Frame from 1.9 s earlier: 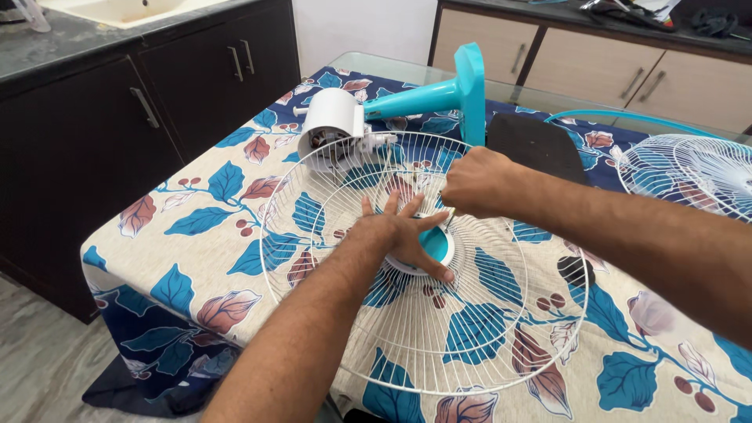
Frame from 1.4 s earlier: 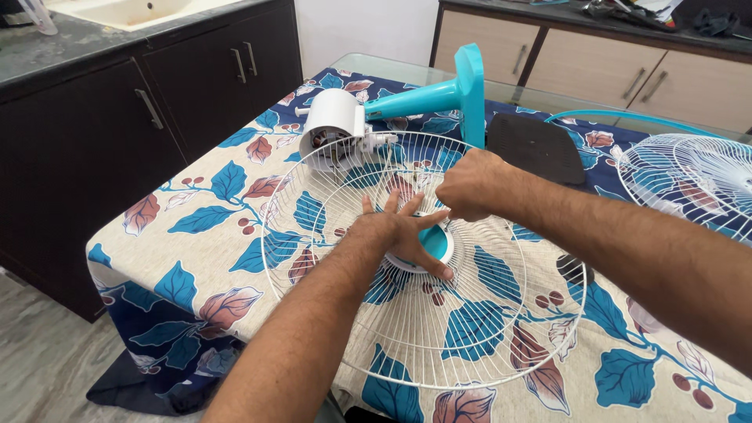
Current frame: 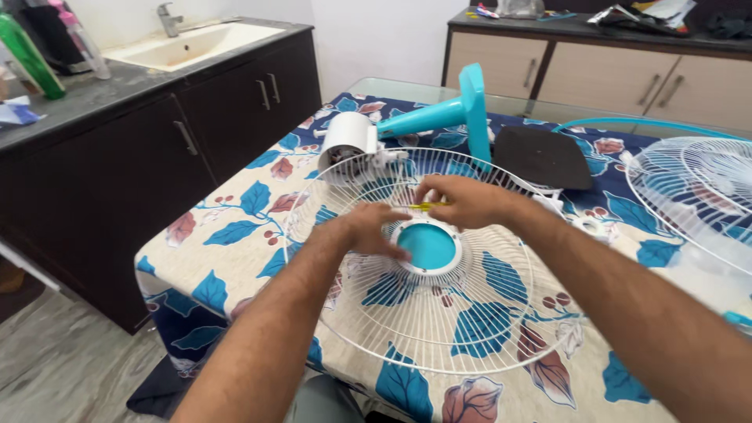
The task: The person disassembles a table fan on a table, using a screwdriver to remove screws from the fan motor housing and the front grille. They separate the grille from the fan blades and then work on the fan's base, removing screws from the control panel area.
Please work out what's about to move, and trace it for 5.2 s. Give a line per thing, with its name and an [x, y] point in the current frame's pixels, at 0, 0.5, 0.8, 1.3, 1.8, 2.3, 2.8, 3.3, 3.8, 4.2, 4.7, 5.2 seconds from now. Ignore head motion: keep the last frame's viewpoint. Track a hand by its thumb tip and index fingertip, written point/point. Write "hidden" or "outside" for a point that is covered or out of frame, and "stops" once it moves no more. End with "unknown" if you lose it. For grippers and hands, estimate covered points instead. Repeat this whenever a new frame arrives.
yellow-handled screwdriver: [425, 207] [418, 187] [412, 190] [408, 195] [403, 210] [402, 210] [407, 200] [406, 207] [407, 202] [405, 201] [406, 200] [405, 194]
left hand: [405, 263]/[409, 218] [409, 272]/[396, 217] [409, 271]/[396, 218] [413, 273]/[399, 217] [415, 185]/[400, 177] [411, 193]/[406, 173] [407, 194]/[394, 174] [419, 181]/[405, 168] [422, 177]/[402, 179] [421, 175]/[407, 183] [419, 178]/[400, 179] [424, 173]/[410, 173]
right hand: [427, 214]/[418, 204] [408, 188]/[414, 192] [402, 193]/[408, 194] [398, 202]/[401, 203] [393, 206]/[396, 209] [398, 207]/[397, 209] [397, 203]/[394, 203] [400, 204]/[404, 204] [401, 207]/[402, 205] [398, 211]/[400, 213] [394, 209]/[406, 212] [395, 210]/[406, 215]

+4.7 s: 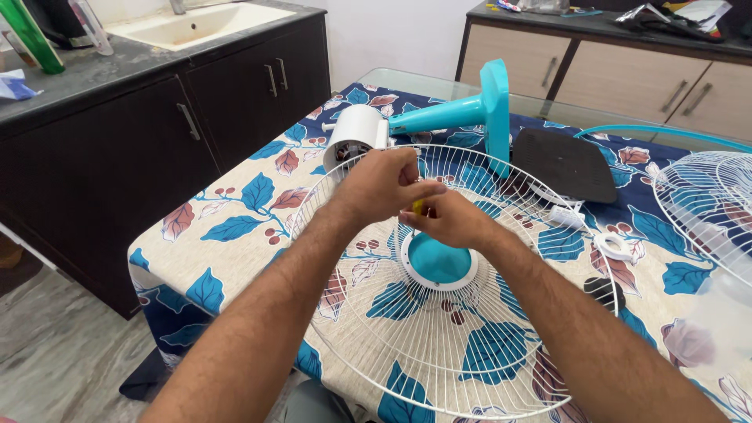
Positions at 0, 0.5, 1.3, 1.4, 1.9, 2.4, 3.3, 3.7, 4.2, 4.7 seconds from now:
yellow-handled screwdriver: [417, 209] [417, 204] [414, 209] [416, 206] [410, 204] [411, 202] [475, 159] [452, 200] [519, 204] [627, 171]
left hand: [433, 188]/[412, 187] [439, 183]/[424, 181] [435, 185]/[409, 183] [438, 181]/[427, 178] [429, 182]/[401, 181] [431, 181]/[406, 184] [408, 232]/[401, 224] [442, 182]/[433, 198] [470, 218]/[451, 227] [442, 266]/[455, 234]
right hand: [404, 219]/[416, 222] [404, 219]/[416, 224] [399, 219]/[413, 229] [399, 218]/[410, 227] [399, 218]/[412, 228] [399, 215]/[408, 226] [456, 155]/[446, 157] [454, 204]/[443, 196] [521, 213]/[512, 201] [603, 171]/[607, 182]

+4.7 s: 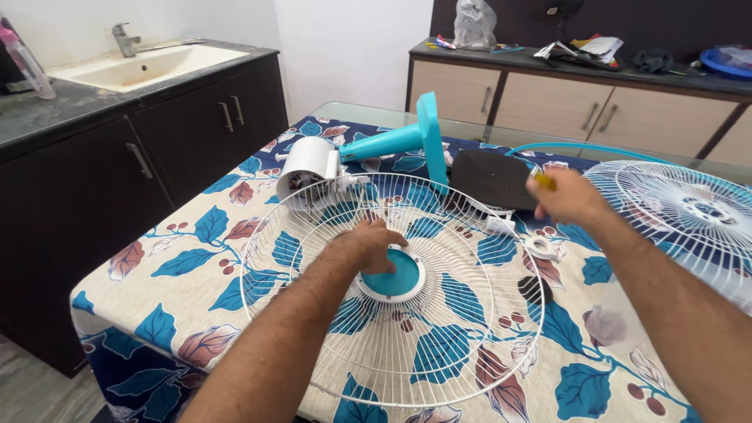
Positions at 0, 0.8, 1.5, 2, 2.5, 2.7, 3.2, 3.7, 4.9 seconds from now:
yellow-handled screwdriver: [545, 182] [428, 219] [431, 218] [428, 237] [425, 240] [423, 240] [426, 238] [425, 237] [430, 233]
left hand: [395, 277]/[407, 247] [425, 282]/[416, 244] [426, 281]/[417, 244] [426, 282]/[417, 245] [427, 282]/[419, 244] [426, 282]/[419, 242] [425, 254]/[421, 252] [423, 255]/[419, 250] [434, 197]/[428, 174]
right hand: [526, 183]/[532, 193] [421, 225]/[424, 226] [424, 227]/[431, 221] [427, 231]/[449, 223] [419, 235]/[441, 227] [422, 242]/[436, 226] [423, 239]/[442, 229] [430, 232]/[438, 227] [424, 226]/[427, 183]

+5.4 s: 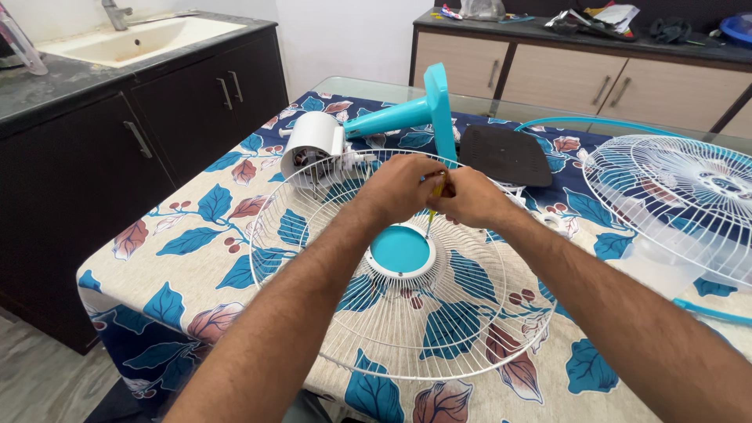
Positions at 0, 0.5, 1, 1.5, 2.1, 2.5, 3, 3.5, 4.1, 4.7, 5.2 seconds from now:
yellow-handled screwdriver: [436, 196] [430, 214] [429, 219] [424, 226] [432, 204] [432, 203] [434, 210] [432, 213] [436, 207] stops
left hand: [440, 181]/[449, 172] [447, 192]/[443, 179] [445, 181]/[424, 179] [446, 181]/[429, 183] [452, 179]/[435, 183] [440, 180]/[427, 179] [457, 189]/[432, 189] [453, 188]/[428, 189] [458, 184]/[443, 183] [452, 181]/[439, 181] [450, 179]/[430, 178]
right hand: [427, 203]/[438, 201] [434, 201]/[439, 210] [426, 206]/[429, 213] [428, 210]/[432, 212] [422, 208]/[432, 218] [420, 209]/[422, 218] [425, 212]/[430, 212] [425, 213]/[428, 217] [429, 214]/[428, 219] stops

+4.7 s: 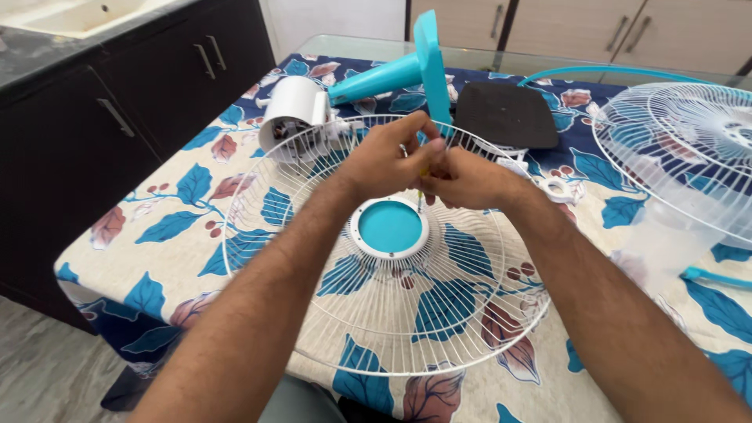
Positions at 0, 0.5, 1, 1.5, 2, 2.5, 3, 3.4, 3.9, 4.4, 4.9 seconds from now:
yellow-handled screwdriver: [423, 180] [421, 174] [425, 180] [431, 170] [452, 159] [475, 159] [574, 129] [503, 136] [400, 205] [401, 209] [392, 217]
left hand: [442, 146]/[428, 147] [439, 144]/[418, 144] [440, 152]/[416, 151] [421, 135]/[414, 140] [413, 212]/[414, 208] [442, 139]/[441, 162] [403, 206]/[394, 199] [399, 259]/[403, 192] [389, 279]/[396, 201] [393, 277]/[397, 201] [394, 190]/[403, 173]
right hand: [414, 183]/[418, 191] [410, 185]/[422, 195] [408, 183]/[416, 190] [418, 186]/[427, 194] [435, 170]/[438, 177] [445, 155]/[444, 154] [549, 125]/[561, 126] [473, 143]/[481, 137] [390, 206]/[396, 204] [395, 215]/[396, 207] [387, 215]/[383, 219]

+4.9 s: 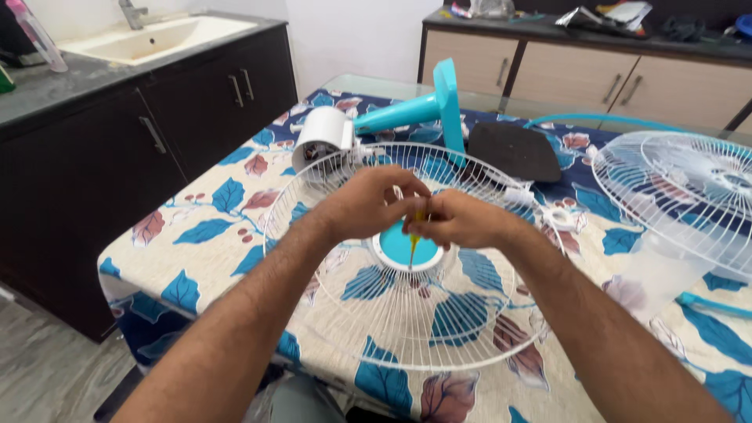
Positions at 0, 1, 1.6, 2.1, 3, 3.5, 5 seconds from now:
yellow-handled screwdriver: [416, 230] [411, 235] [410, 241] [409, 240] [417, 228] [415, 232] [419, 258]
left hand: [421, 206]/[428, 193] [421, 212]/[412, 198] [421, 212]/[401, 203] [420, 213]/[413, 198] [422, 208]/[424, 204] [422, 210]/[423, 203] [445, 222]/[423, 216]
right hand: [412, 229]/[407, 233] [407, 235]/[403, 228] [407, 237]/[401, 228] [413, 238]/[411, 231] [418, 235]/[422, 232] [417, 235]/[418, 229] [412, 247]/[411, 240]

